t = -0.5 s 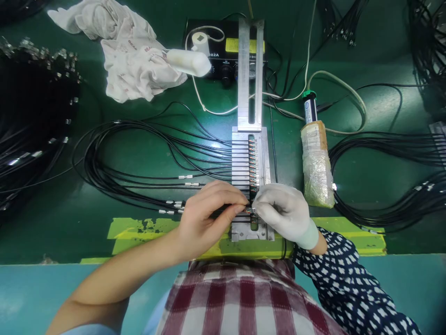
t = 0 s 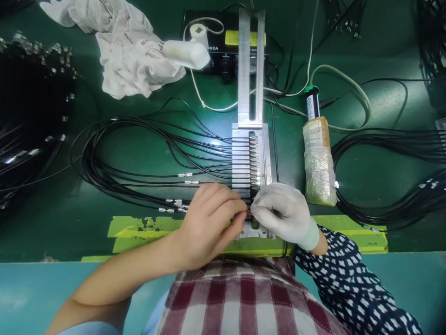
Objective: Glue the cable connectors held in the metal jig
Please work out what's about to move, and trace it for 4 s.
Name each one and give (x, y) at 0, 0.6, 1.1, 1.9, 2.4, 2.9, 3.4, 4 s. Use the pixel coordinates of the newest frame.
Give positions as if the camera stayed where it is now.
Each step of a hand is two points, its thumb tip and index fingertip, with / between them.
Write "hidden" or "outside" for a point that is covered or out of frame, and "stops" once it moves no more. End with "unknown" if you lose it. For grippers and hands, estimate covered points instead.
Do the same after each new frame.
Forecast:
left hand: (241, 213)/(248, 213) (234, 193)/(240, 202) (240, 192)/(243, 195) (249, 206)/(248, 212) (233, 184)/(246, 182) (209, 162)/(239, 175) (225, 200)/(233, 187) (228, 197)/(237, 192)
right hand: (251, 206)/(255, 217) (253, 200)/(259, 213) (255, 195)/(260, 208) (250, 200)/(257, 211) (253, 195)/(260, 210) (253, 194)/(261, 208) (258, 186)/(262, 200) (278, 192)/(271, 194)

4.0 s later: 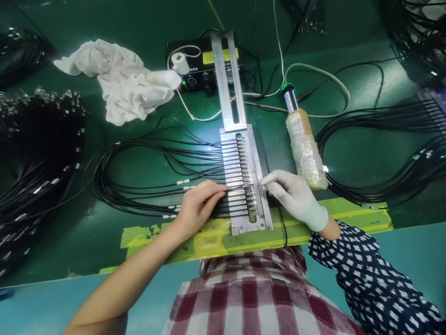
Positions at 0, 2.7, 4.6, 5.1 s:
left hand: (222, 195)/(230, 189) (117, 120)/(114, 122) (113, 119)/(101, 114) (224, 201)/(242, 187)

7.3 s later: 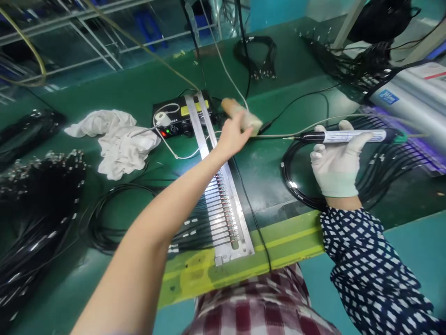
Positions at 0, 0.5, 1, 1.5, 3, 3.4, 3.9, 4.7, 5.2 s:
glue syringe with green cap: (348, 137) (318, 151) (280, 189) (278, 197) (270, 237) (270, 237) (271, 238) (272, 236) (270, 233)
tape-wrapped bottle: (242, 116) (240, 126) stops
left hand: (253, 130)/(246, 112) (207, 194)/(208, 197) (197, 228)/(201, 222) (199, 227)/(201, 225) (211, 242)/(215, 225) (210, 242)/(215, 225) (210, 242)/(215, 225) (211, 242)/(215, 223) (210, 242)/(216, 220)
right hand: (370, 123)/(342, 124) (313, 145)/(310, 144) (268, 189)/(261, 179) (256, 204)/(253, 193) (241, 229)/(239, 224) (241, 227)/(239, 224) (242, 230)/(241, 227) (241, 230)/(242, 225) (240, 228)/(239, 221)

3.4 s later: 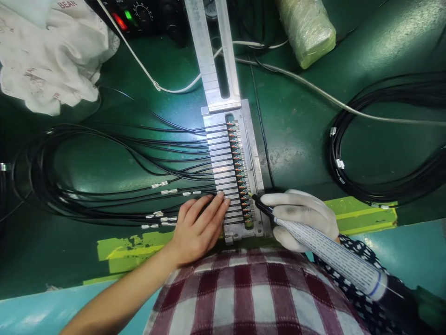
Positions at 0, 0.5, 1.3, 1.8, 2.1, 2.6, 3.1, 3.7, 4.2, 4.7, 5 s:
glue syringe with green cap: (333, 255) (337, 260) (335, 253) (334, 250) (335, 250) (335, 253) (337, 256) (338, 265) stops
right hand: (272, 219)/(274, 218) (274, 224)/(277, 224) (271, 221)/(276, 219) (271, 221)/(273, 215) (273, 221)/(274, 218) (275, 219)/(274, 219) (276, 221)/(275, 220) (276, 230)/(277, 228) stops

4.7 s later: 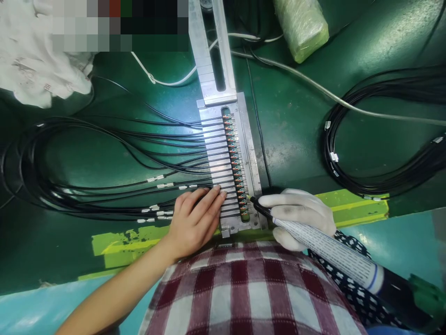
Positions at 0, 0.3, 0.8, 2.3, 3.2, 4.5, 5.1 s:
glue syringe with green cap: (331, 250) (330, 248) (329, 245) (329, 257) (332, 259) (342, 271) (332, 264)
right hand: (270, 222)/(272, 218) (271, 218)/(273, 216) (269, 217)/(271, 215) (273, 223)/(274, 223) (274, 226)/(275, 227) (279, 241)/(280, 235) (272, 236)/(275, 230)

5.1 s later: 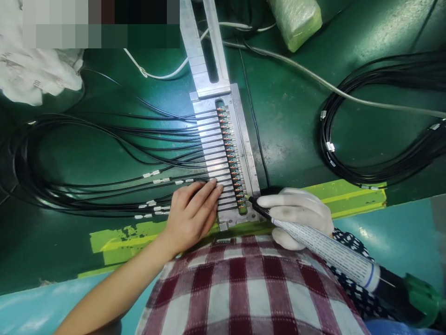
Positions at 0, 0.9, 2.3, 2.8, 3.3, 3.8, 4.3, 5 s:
glue syringe with green cap: (328, 249) (332, 252) (329, 260) (332, 263) (331, 260) (332, 258) (341, 274) (333, 268)
right hand: (268, 226)/(271, 220) (272, 227)/(273, 223) (272, 230)/(274, 228) (273, 231)/(276, 232) (271, 232)/(274, 230) (271, 231)/(274, 227) (283, 243)/(281, 240) (273, 237)/(277, 236)

